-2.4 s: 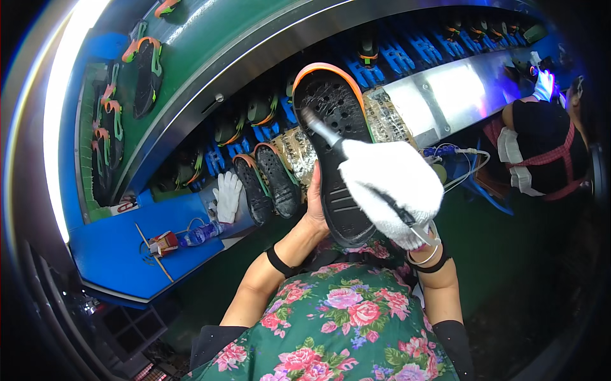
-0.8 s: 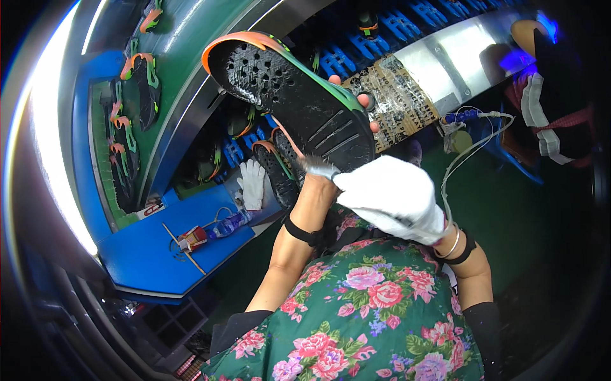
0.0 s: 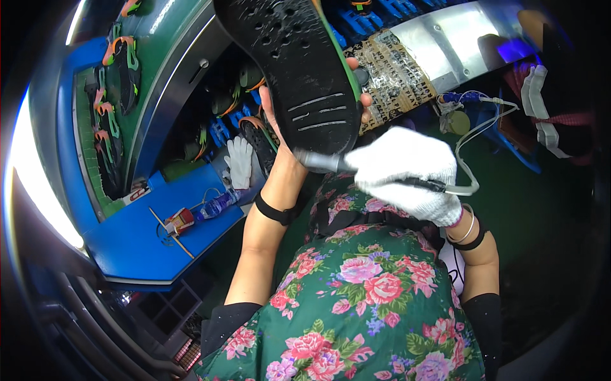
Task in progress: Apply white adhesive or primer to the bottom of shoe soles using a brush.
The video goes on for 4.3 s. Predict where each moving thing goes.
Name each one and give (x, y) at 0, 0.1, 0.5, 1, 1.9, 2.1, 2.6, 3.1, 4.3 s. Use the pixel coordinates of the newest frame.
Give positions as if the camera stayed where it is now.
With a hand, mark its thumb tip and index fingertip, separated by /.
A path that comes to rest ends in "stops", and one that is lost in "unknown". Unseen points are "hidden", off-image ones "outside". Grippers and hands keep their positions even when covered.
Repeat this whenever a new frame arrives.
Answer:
glue brush with feed tube: (347, 164) (344, 153) (352, 150) (350, 171) (347, 176) (346, 161) (417, 17) (435, 100) (411, 110)
black sole with orange heel: (301, 69) (311, 66) (372, 72) (390, 74) (380, 63) (365, 54) (371, 81) (214, 56) hidden
left hand: (247, 86)/(338, 50) (250, 78)/(345, 53) (305, 67)/(345, 63) (317, 64)/(354, 72) (311, 50)/(345, 53) (303, 45)/(352, 43) (326, 68)/(381, 68) (157, 116)/(233, 29) outside
right hand: (368, 188)/(358, 176) (364, 187)/(350, 178) (379, 189)/(354, 180) (381, 205)/(353, 198) (373, 191)/(363, 181) (371, 179)/(368, 171) (432, 52)/(418, 31) (446, 117)/(448, 100) (420, 113)/(417, 99)

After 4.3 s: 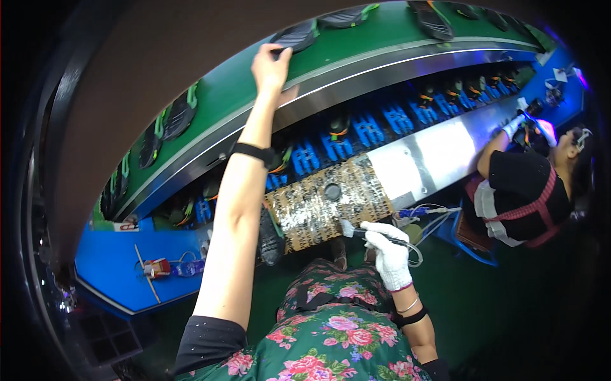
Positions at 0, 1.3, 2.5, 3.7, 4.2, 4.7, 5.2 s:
glue brush with feed tube: (363, 233) (319, 208) (284, 199) (311, 227) (354, 227) (369, 238) (378, 236)
black sole with orange heel: (294, 37) (314, 225) (300, 214) (307, 198) (333, 192) (340, 188) (340, 181)
left hand: (292, 54)/(276, 48) (276, 210)/(328, 207) (263, 211)/(307, 193) (268, 198)/(323, 186) (292, 190)/(358, 197) (300, 191)/(367, 190) (304, 183)/(363, 178)
right hand: (369, 236)/(369, 225) (328, 221)/(327, 207) (296, 239)/(283, 220) (331, 244)/(322, 232) (362, 256)/(354, 243) (384, 256)/(380, 245) (390, 253)/(391, 246)

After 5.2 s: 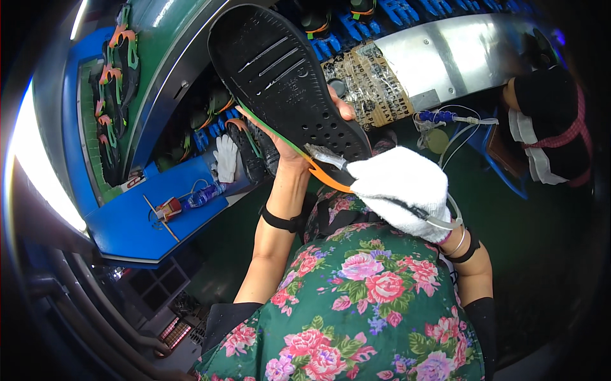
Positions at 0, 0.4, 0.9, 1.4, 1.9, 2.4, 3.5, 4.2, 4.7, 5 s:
glue brush with feed tube: (348, 167) (352, 172) (353, 173) (339, 178) (361, 162) (361, 162) (369, 195) (411, 135) (426, 92) (370, 83)
black sole with orange heel: (289, 97) (290, 93) (291, 87) (290, 81) (301, 79) (306, 79) (372, 95) (362, 102) (385, 103) (377, 105)
left hand: (242, 110)/(323, 86) (246, 102)/(327, 91) (258, 96)/(331, 92) (223, 101)/(322, 69) (230, 100)/(333, 72) (240, 85)/(336, 61) (328, 53)/(386, 85) (334, 104)/(366, 97) (331, 108)/(395, 98) (332, 118)/(386, 107)
right hand: (368, 190)/(365, 184) (373, 192)/(368, 183) (370, 198)/(368, 187) (358, 210)/(342, 204) (374, 188)/(374, 182) (380, 185)/(374, 178) (390, 207)/(381, 197) (412, 154)/(412, 138) (437, 138)/(436, 117) (391, 135)/(371, 109)

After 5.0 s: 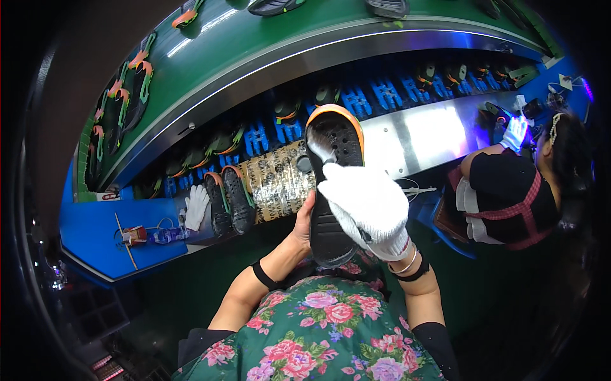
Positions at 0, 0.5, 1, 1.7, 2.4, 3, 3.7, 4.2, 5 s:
glue brush with feed tube: (331, 166) (305, 165) (290, 167) (287, 205) (304, 220) (313, 213) (307, 208) (328, 134) (328, 186)
black sole with orange heel: (334, 183) (305, 170) (284, 149) (271, 145) (288, 140) (319, 151) (335, 146) (312, 159) hidden
black sole with orange heel: (275, 6) (275, 6) (275, 6) (275, 6) (275, 6) (275, 6) (275, 6) (275, 6) (263, 8)
left hand: (299, 189)/(341, 185) (278, 172)/(321, 166) (254, 155)/(313, 136) (246, 153)/(299, 131) (253, 141)/(311, 117) (266, 146)/(321, 145) (281, 136)/(312, 141) (284, 153)/(320, 152) (163, 89)/(188, 71)
right hand: (341, 202)/(330, 182) (320, 194)/(313, 180) (303, 199)/(292, 190) (301, 231)/(291, 220) (318, 243)/(311, 234) (334, 233)/(323, 224) (324, 231)/(319, 224) (341, 158)/(333, 147) (336, 188)/(335, 177)

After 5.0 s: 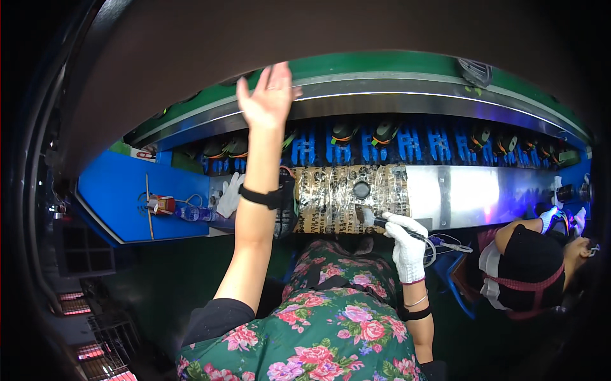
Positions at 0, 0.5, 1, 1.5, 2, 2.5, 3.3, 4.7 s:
glue brush with feed tube: (382, 223) (402, 233) (416, 229) (400, 221) (390, 193) (378, 212) (394, 215) (382, 244)
black sole with orange heel: (373, 34) (369, 31) (341, 232) (374, 240) (385, 225) (375, 217) (374, 212) (385, 193)
left hand: (243, 75)/(271, 63) (334, 42)/(322, 40) (323, 166)/(330, 163) (336, 211)/(392, 237) (346, 203)/(393, 206) (331, 196)/(383, 197) (330, 194)/(381, 197) (322, 170)/(391, 190)
right hand: (389, 227)/(391, 216) (409, 237)/(411, 228) (418, 242)/(424, 233) (403, 236)/(408, 224) (387, 234)/(384, 216) (388, 238)/(389, 226) (394, 249)/(392, 238) (384, 269)/(386, 262)

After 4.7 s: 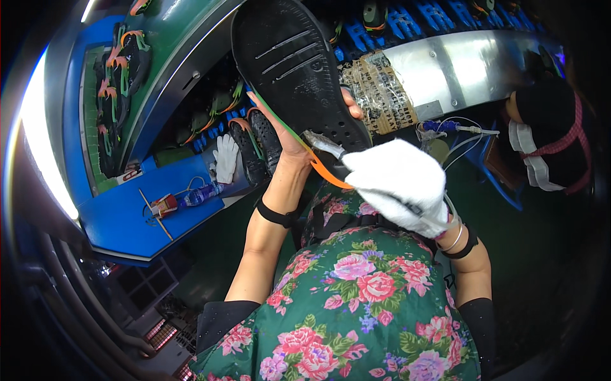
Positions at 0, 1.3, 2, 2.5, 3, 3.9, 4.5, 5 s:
glue brush with feed tube: (344, 155) (336, 169) (367, 157) (356, 166) (346, 202) (399, 124) (410, 114) (351, 88)
black sole with orange heel: (302, 90) (290, 79) (296, 72) (313, 74) (361, 100) (355, 109) (367, 111) (369, 107)
left hand: (243, 102)/(335, 83) (231, 101)/(327, 75) (250, 84)/(339, 77) (257, 83)/(350, 81) (285, 69)/(364, 64) (347, 107)/(373, 104) (325, 118)/(379, 101) (327, 119)/(380, 106)
right hand: (363, 187)/(356, 178) (357, 202)/(346, 197) (380, 180)/(377, 167) (375, 194)/(370, 185) (372, 217)/(358, 208) (405, 144)/(401, 129) (422, 153)/(422, 135) (381, 132)/(362, 112)

